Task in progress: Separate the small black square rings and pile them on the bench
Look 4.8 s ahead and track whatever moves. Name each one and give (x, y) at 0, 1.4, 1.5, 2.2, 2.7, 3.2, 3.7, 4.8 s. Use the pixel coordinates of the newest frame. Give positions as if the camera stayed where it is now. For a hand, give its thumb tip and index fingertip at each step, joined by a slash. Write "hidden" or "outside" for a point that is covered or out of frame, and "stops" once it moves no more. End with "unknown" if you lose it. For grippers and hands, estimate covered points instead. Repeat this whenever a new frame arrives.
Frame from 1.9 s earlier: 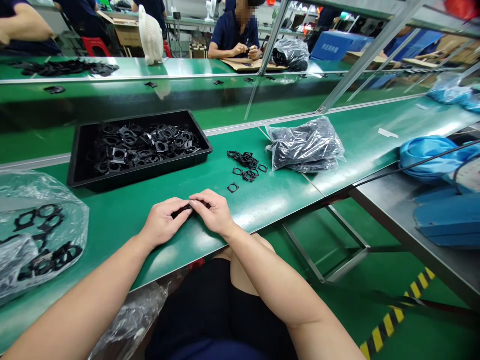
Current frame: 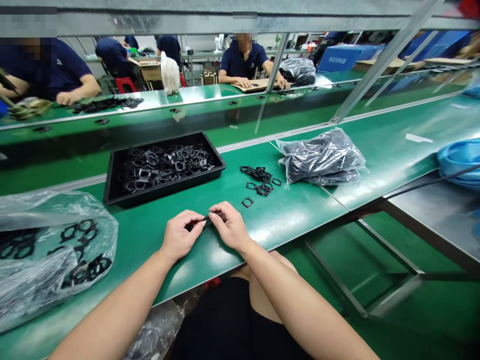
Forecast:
small black square ring: (247, 202) (247, 202) (247, 202) (244, 201) (244, 201) (242, 201) (206, 215) (206, 220)
black plastic ring frame: hidden hidden hidden hidden (89, 228) (182, 208) (199, 214) (202, 219)
left hand: (204, 223)/(206, 221) (169, 183)/(158, 170) (158, 175)/(144, 158) (105, 231)/(97, 227) (92, 218)/(91, 215) (186, 205)/(179, 208) (202, 219)/(201, 211) (202, 226)/(205, 211)
right hand: (211, 215)/(210, 214) (230, 202)/(230, 194) (240, 198)/(242, 189) (246, 200)/(243, 197) (246, 199)/(243, 195) (247, 200)/(244, 196) (207, 213)/(208, 211) (209, 218)/(207, 213)

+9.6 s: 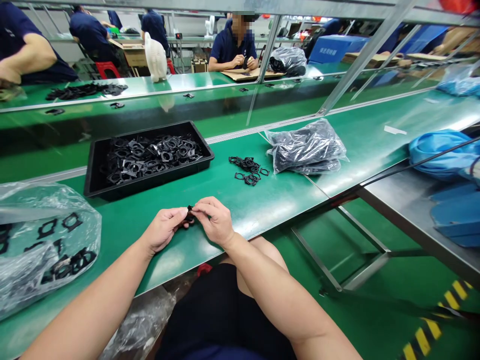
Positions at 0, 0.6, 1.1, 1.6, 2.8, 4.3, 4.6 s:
left hand: (189, 211)/(196, 216) (191, 216)/(190, 228) (190, 214)/(195, 216) (190, 219)/(195, 217) (188, 216)/(191, 208) stops

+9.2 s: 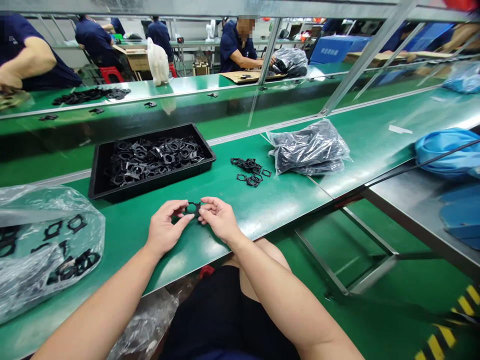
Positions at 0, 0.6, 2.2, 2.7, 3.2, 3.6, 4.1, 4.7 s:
black plastic ring frame: (77, 223) (77, 223) (77, 223) (77, 223) (77, 223) (77, 223) (72, 222) (99, 214)
right hand: (198, 210)/(201, 201) (197, 215)/(195, 212) (252, 183)/(254, 182) (253, 182)/(253, 185) (252, 182)/(252, 184) (251, 182)/(252, 183) (250, 182)/(251, 182) (256, 181)/(255, 176)

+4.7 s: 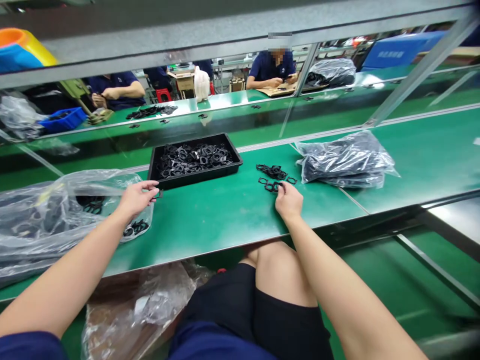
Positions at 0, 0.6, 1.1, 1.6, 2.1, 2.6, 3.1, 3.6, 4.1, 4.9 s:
black plastic ring frame: (156, 193) (214, 194) (213, 195) (216, 197) (217, 198) stops
small black square ring: (278, 186) (252, 191) (235, 190) (223, 198) (223, 200) (223, 202) (223, 202) (222, 202) stops
small black square ring: hidden (248, 193) (232, 188) stops
left hand: (161, 189)/(159, 184) (217, 200)/(214, 189) (216, 202)/(216, 193) (220, 205)/(218, 193) (219, 206)/(218, 196) (221, 207)/(223, 198) (223, 207)/(222, 198) (221, 206)/(222, 197) (217, 198)/(215, 199) (218, 199)/(216, 197)
right hand: (280, 187)/(279, 182) (252, 191)/(251, 187) (235, 189)/(235, 188) (226, 196)/(226, 194) (225, 198)/(226, 196) (223, 202)/(223, 195) (224, 200)/(226, 196) (225, 200)/(227, 196) (222, 201)/(223, 198) (220, 203)/(222, 199)

